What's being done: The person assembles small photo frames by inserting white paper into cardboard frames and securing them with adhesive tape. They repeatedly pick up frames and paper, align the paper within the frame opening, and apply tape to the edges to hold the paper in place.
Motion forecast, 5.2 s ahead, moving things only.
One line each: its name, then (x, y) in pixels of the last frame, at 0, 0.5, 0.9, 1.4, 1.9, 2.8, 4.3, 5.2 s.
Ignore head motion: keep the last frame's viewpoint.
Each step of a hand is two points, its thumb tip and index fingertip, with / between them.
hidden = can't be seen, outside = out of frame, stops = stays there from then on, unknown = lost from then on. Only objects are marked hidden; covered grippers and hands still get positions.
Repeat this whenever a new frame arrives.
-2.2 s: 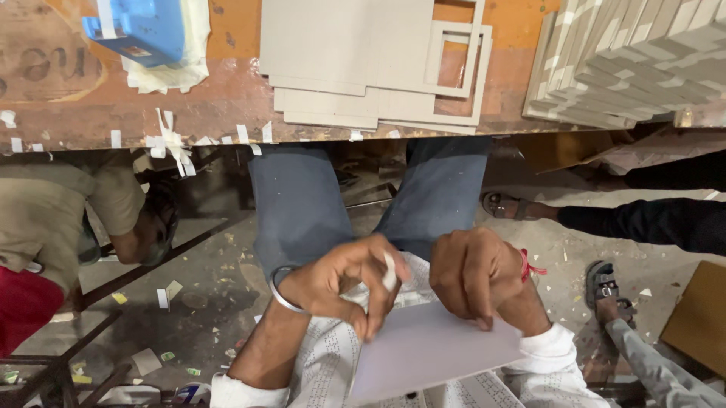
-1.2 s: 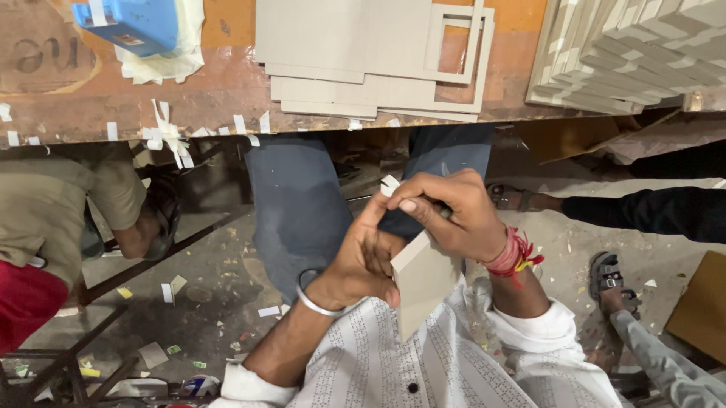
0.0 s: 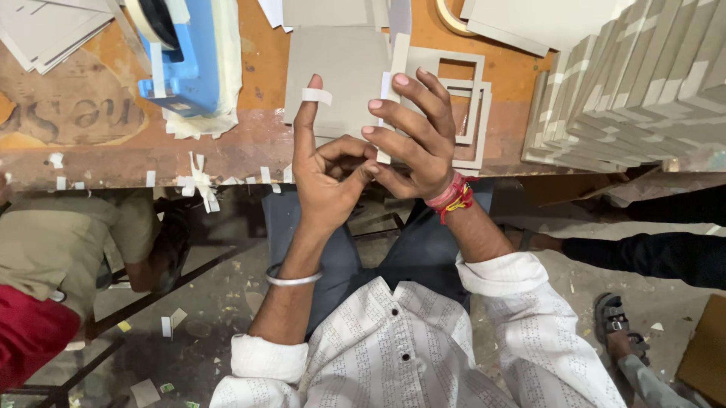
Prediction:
grey cardboard frame with white lining: (394, 79) (400, 70) (400, 67) (400, 73) (389, 72) (395, 72) (417, 100) (408, 104)
small piece of masking tape: (316, 96) (363, 176) (378, 169) (381, 157) (371, 155) (381, 152) hidden hidden
left hand: (382, 158)/(311, 84) (374, 186)/(376, 178) (382, 183)/(387, 173) (380, 165)/(388, 179) (371, 157)/(361, 181) (361, 129)/(359, 160) (382, 180)/(381, 156) (242, 155)/(223, 156)
right hand: (364, 163)/(368, 129) (363, 155)/(372, 123) (364, 151)/(371, 120) (371, 170)/(369, 124) (368, 152)/(366, 119) (367, 151)/(375, 112) (383, 175)/(396, 169) (372, 175)/(383, 159)

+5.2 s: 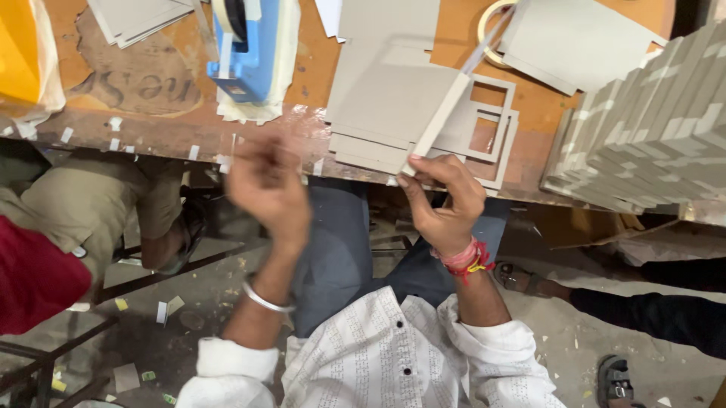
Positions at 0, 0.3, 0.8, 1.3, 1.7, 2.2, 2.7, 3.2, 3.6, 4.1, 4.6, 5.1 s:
grey cardboard frame with white lining: (446, 111) (445, 109) (452, 109) (441, 118) (447, 121) (451, 110) (450, 111) (460, 125) (435, 153) (363, 220) (353, 188) (329, 177)
small piece of masking tape: hidden hidden (176, 58) (184, 109) (359, 148) (376, 133) (345, 122) (376, 125) (306, 157) (272, 193) (271, 194) (249, 178)
left hand: (292, 135)/(275, 133) (221, 51)/(219, 48) (207, 78)/(182, 66) (241, 115)/(189, 106) (401, 185)/(364, 154) (411, 174)/(374, 142) (393, 172)/(354, 125) (415, 176)/(374, 129) (338, 178)/(309, 158) (297, 207)/(275, 190) (294, 205)/(271, 192) (269, 202)/(247, 184)
right hand: (402, 172)/(416, 156) (404, 171)/(421, 155) (410, 172)/(429, 155) (400, 177)/(417, 164) (411, 182)/(419, 164) (414, 184)/(422, 160) (401, 175)/(426, 148) (399, 174)/(445, 130) (460, 189)/(512, 168) (415, 46)/(411, 50) outside (416, 281)/(396, 234)

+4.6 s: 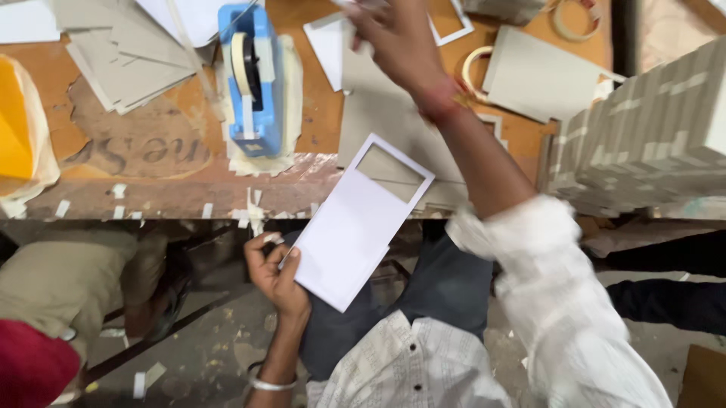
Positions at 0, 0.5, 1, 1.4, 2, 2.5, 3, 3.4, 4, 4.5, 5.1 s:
grey cardboard frame with white lining: (354, 227) (328, 217) (301, 243) (387, 246) (425, 171) (404, 162) (397, 147) (400, 163) (400, 166) (403, 152) (397, 151)
small piece of masking tape: (272, 238) (248, 224) (222, 277) (302, 251) hidden hidden (307, 127) (336, 134) (374, 144) (371, 143) (378, 146)
left hand: (296, 248)/(273, 236) (269, 247)/(246, 230) (250, 284)/(225, 279) (319, 265)/(297, 248) (416, 224)/(399, 169) (403, 205)/(381, 168) (359, 174)/(309, 135) (384, 197)/(345, 131) (381, 190)/(369, 145) (389, 183)/(369, 142) (380, 182)/(371, 141)
right hand: (349, 11)/(349, 24) (432, 311)/(410, 268) (407, 264)/(398, 236) (431, 278)/(463, 199) (451, 148)/(455, 135) (394, 201)/(406, 153) (387, 195)/(396, 180) (395, 206)/(401, 185) (398, 209)/(405, 158) (426, 244)/(427, 230) (481, 233)/(474, 214)

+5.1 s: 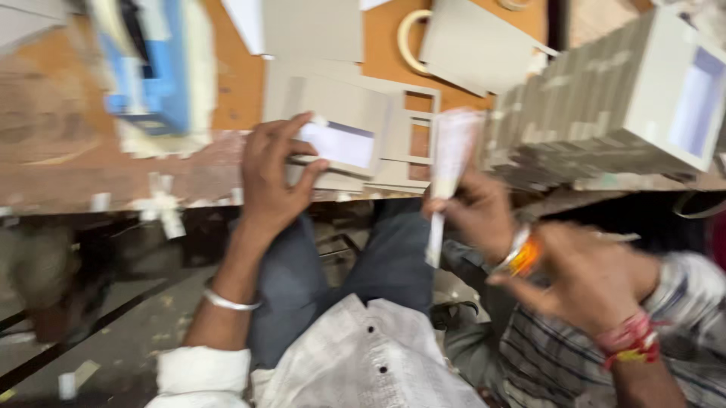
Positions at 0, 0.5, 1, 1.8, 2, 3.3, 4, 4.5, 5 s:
grey cardboard frame with white lining: (340, 127) (348, 124) (346, 127) (328, 168) (335, 172) (317, 117) (331, 111) stops
small piece of masking tape: (319, 121) (328, 116) (310, 126) (285, 140) (297, 146) (305, 133) (316, 127) stops
left hand: (326, 162)/(309, 118) (329, 159)/(317, 112) (327, 160)/(316, 120) (306, 163)/(284, 128) (307, 169)/(289, 136) (315, 153)/(301, 123) (324, 149)/(310, 122) stops
right hand: (437, 206)/(429, 187) (435, 261)/(422, 257) (443, 269)/(438, 266) (528, 258)/(521, 246) (513, 266)/(502, 248) (536, 281)/(557, 262) (524, 261)/(533, 264) (474, 295)/(482, 282) (447, 262)/(454, 257)

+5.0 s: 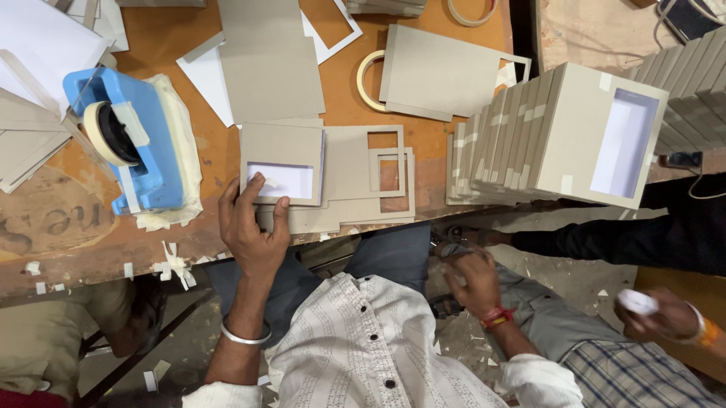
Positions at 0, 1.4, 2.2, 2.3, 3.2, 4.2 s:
left hand: (285, 199)/(261, 179) (282, 196)/(256, 178) (283, 204)/(255, 185) (280, 205)/(255, 187) (282, 213)/(264, 197) (289, 210)/(275, 195)
right hand: (442, 271)/(449, 265) (306, 205)/(316, 145) (306, 212)/(307, 159) (306, 214)/(309, 158) (310, 210)/(308, 162) (312, 207)/(311, 160)

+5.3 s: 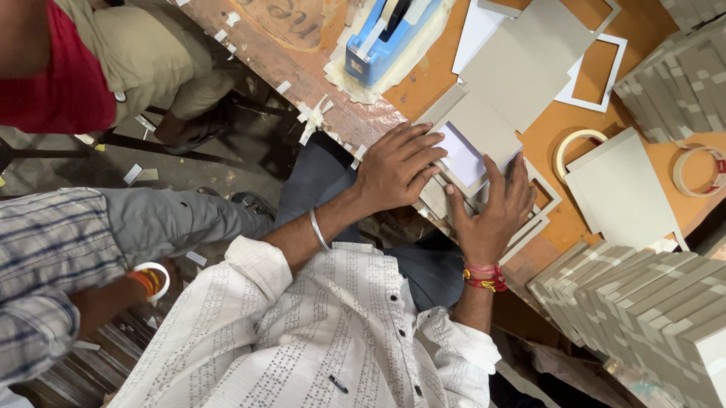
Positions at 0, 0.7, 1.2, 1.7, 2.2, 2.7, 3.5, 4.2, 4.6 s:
right hand: (446, 187)/(488, 158) (446, 185)/(488, 157) (446, 184)/(489, 157) (447, 183)/(489, 156) (447, 183)/(489, 155) (451, 185)/(487, 159) (456, 190)/(485, 172) (451, 186)/(479, 167) (450, 181)/(478, 163)

